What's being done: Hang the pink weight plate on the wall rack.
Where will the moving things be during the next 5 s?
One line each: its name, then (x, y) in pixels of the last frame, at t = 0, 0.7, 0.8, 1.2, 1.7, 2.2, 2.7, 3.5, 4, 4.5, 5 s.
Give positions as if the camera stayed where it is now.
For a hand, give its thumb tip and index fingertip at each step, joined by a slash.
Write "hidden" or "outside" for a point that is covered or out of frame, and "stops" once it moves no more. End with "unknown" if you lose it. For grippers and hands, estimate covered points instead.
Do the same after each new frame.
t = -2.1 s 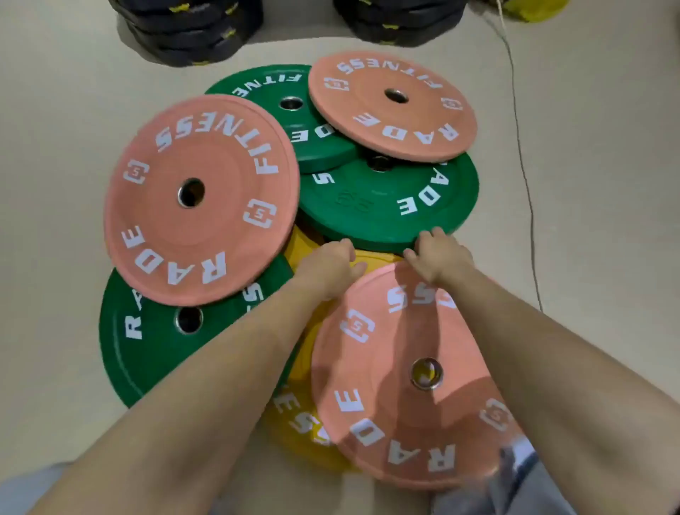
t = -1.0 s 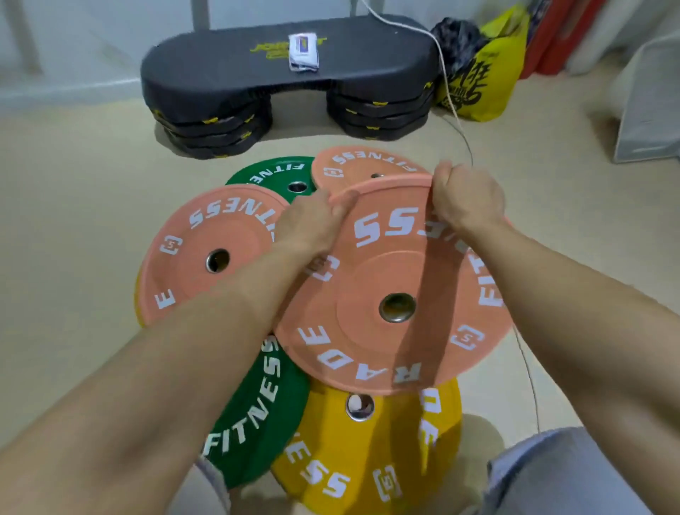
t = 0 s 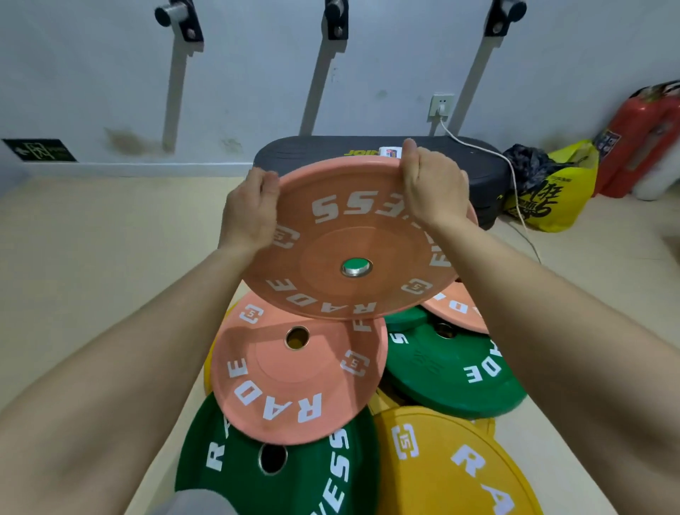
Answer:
pink weight plate: (356, 267) (344, 276) (333, 274) hidden hidden hidden hidden hidden hidden hidden hidden
left hand: (269, 172)/(266, 196) (238, 274)/(255, 264) (221, 269)/(238, 261) outside unknown
right hand: (413, 141)/(411, 175) (447, 148)/(441, 185) (460, 143)/(447, 186) outside unknown

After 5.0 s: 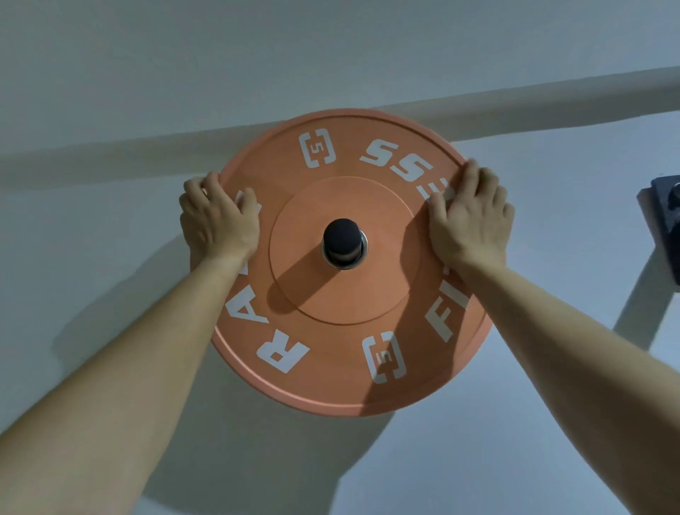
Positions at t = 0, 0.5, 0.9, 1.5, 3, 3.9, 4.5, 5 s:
left hand: (242, 190)/(217, 182) (295, 253)/(281, 220) (277, 267)/(250, 237) (261, 311)/(218, 291) (292, 336)/(243, 293) (279, 334)/(239, 301) (173, 466)/(141, 399) unknown
right hand: (441, 192)/(469, 170) (405, 253)/(425, 219) (428, 295)/(457, 266) (451, 324)/(481, 303) (390, 317)/(451, 253) (441, 302)/(474, 268) (516, 454)/(558, 358) unknown

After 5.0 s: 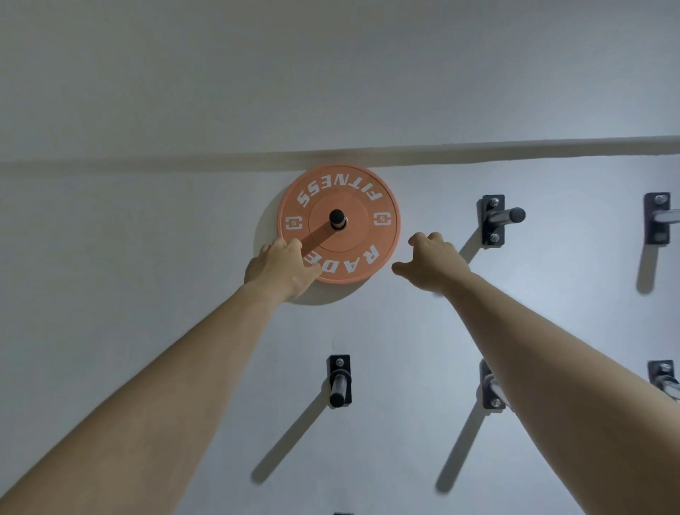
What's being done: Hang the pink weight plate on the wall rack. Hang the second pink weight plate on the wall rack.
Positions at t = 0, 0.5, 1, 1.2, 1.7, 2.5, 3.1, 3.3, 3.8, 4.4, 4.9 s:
left hand: (320, 260)/(300, 250) (409, 297)/(365, 263) outside/(477, 486) unknown
right hand: (393, 263)/(410, 238) (516, 301)/(533, 265) outside unknown

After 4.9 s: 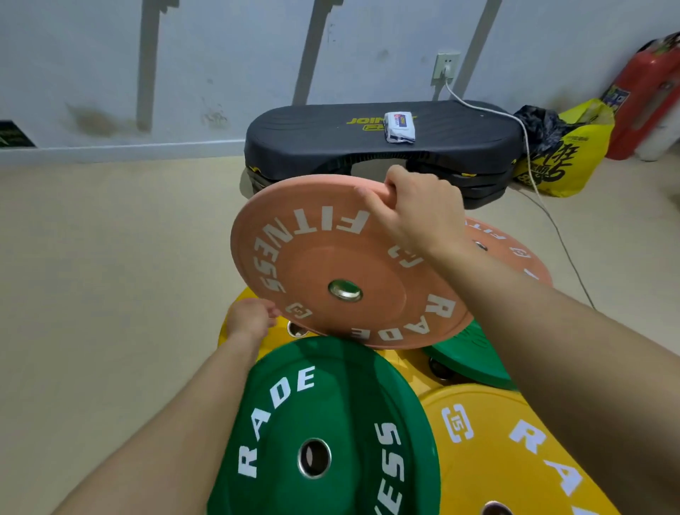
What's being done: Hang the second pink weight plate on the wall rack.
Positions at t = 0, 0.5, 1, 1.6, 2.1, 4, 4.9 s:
pink weight plate: (344, 290) (351, 297) (320, 274) hidden hidden hidden hidden
left hand: (267, 306)/(277, 308) (238, 208)/(255, 222) (171, 191)/(195, 202) unknown
right hand: (364, 184)/(396, 194) (488, 229)/(472, 261) (486, 186)/(462, 216) unknown

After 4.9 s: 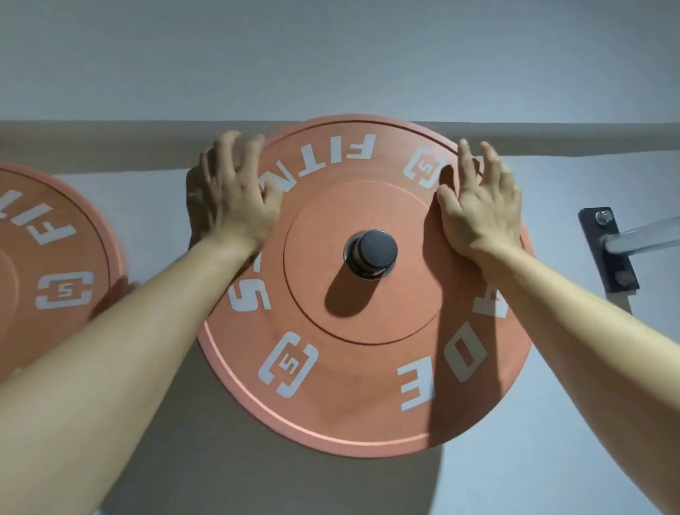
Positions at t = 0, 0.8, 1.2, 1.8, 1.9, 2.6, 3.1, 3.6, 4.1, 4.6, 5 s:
pink weight plate: (368, 255) (356, 267) (355, 266) (357, 267) (358, 266) (358, 267) (358, 267) (353, 262) stops
left hand: (268, 181)/(257, 147) (303, 244)/(285, 200) (292, 253)/(277, 216) (255, 304)/(219, 273) (259, 308)/(221, 276) (261, 332)/(217, 298) (261, 332)/(218, 296) (256, 311)/(223, 273) outside unknown
right hand: (446, 185)/(463, 147) (405, 251)/(426, 213) (406, 254)/(425, 216) (438, 290)/(472, 260) (439, 300)/(474, 271) (424, 352)/(468, 332) (421, 361)/(462, 348) (413, 316)/(428, 303) (267, 369)/(324, 342) unknown

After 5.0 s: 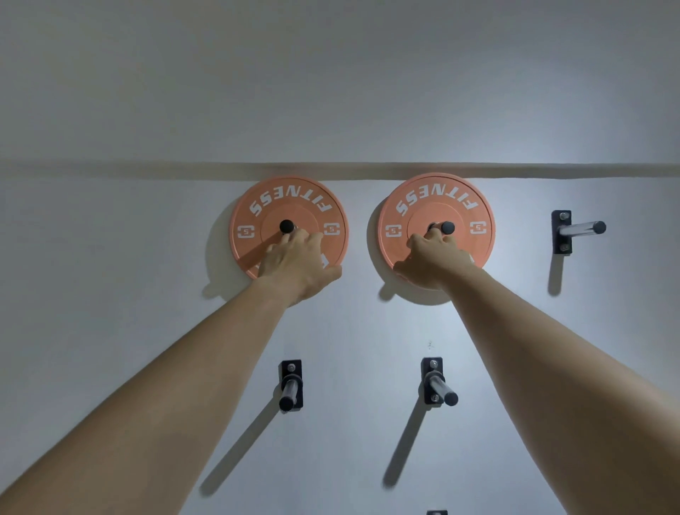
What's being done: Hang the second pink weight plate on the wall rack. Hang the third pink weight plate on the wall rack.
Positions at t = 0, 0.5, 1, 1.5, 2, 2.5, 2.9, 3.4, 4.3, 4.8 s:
left hand: (337, 262)/(317, 233) (405, 350)/(350, 288) outside/(339, 429) outside outside outside outside outside outside outside
right hand: (398, 263)/(412, 243) (536, 361)/(542, 304) outside outside outside outside outside outside outside outside

